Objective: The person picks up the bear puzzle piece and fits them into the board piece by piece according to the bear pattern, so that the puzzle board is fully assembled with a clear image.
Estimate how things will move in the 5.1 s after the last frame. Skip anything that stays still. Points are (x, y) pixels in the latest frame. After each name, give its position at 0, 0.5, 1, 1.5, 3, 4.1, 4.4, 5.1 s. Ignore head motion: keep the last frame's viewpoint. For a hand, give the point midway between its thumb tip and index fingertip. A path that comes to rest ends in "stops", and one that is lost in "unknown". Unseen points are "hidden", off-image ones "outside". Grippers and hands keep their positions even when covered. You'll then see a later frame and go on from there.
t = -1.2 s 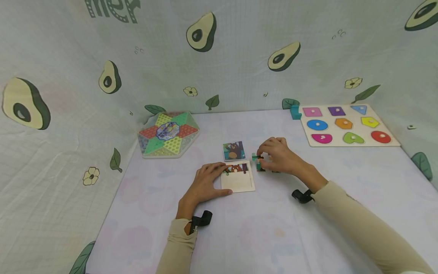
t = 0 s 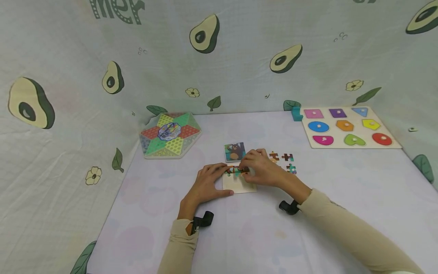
teal and brown edge puzzle piece: (239, 171) (234, 174) (231, 176) stops
right hand: (243, 175) (238, 178) (236, 179) (233, 180) (265, 166) (277, 159) (277, 159) (274, 157)

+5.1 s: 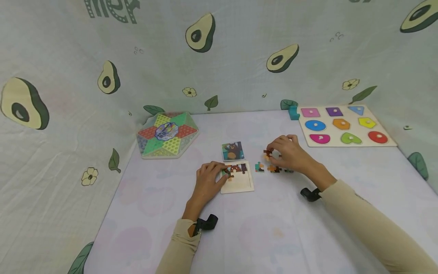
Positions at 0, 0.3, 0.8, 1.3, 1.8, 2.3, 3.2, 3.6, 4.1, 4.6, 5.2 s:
brown and orange center puzzle piece: (268, 154) (264, 156) (259, 159) (255, 163) (250, 166) (245, 169) (240, 172) (237, 174) (234, 174) stops
right hand: (272, 156) (268, 158) (262, 162) (259, 165) (253, 168) (249, 171) (242, 174) (240, 175) (238, 177) stops

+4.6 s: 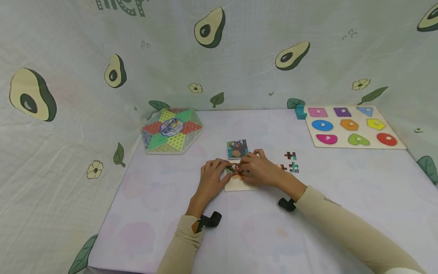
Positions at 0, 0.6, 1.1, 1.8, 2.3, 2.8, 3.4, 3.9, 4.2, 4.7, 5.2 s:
dark brown and purple edge puzzle piece: (290, 155) (290, 155) (290, 155) (291, 156) (291, 155) (292, 154) (290, 152) (281, 154) (277, 157) (271, 161) (267, 164)
left hand: (234, 171) (234, 171) (239, 178) stops
right hand: (242, 177) (242, 179) (261, 166) (296, 155) (297, 158) (298, 157) (296, 154) (287, 157) (283, 160) (276, 164) (273, 165)

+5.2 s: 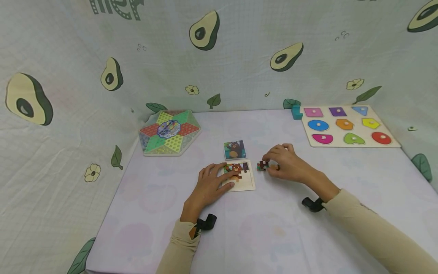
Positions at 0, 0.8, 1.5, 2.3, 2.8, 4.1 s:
dark brown and purple edge puzzle piece: (263, 164) (254, 168) (248, 171) (245, 172) stops
right hand: (269, 165) (259, 171) (252, 173) (249, 178) (255, 170) (266, 168)

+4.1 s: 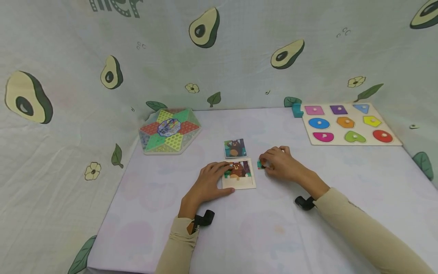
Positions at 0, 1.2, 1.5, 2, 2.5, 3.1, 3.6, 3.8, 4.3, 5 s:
teal corner puzzle piece: (261, 164) (255, 168) (252, 169) (247, 173) (242, 177) (234, 180) (230, 181) stops
right hand: (266, 166) (259, 171) (256, 173) (251, 176) (245, 179) (237, 183) (233, 185) (232, 185) (232, 187) (263, 168)

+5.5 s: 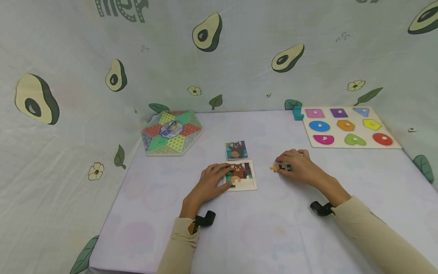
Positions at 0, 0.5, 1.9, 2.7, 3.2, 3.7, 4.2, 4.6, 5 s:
orange and brown edge puzzle piece: (276, 167) (277, 167) (266, 172) (258, 176) (254, 178) (250, 179) (246, 181) (243, 181) (239, 182)
right hand: (280, 169) (281, 170) (269, 175) (261, 179) (256, 180) (252, 181) (248, 183) (246, 183) (243, 184)

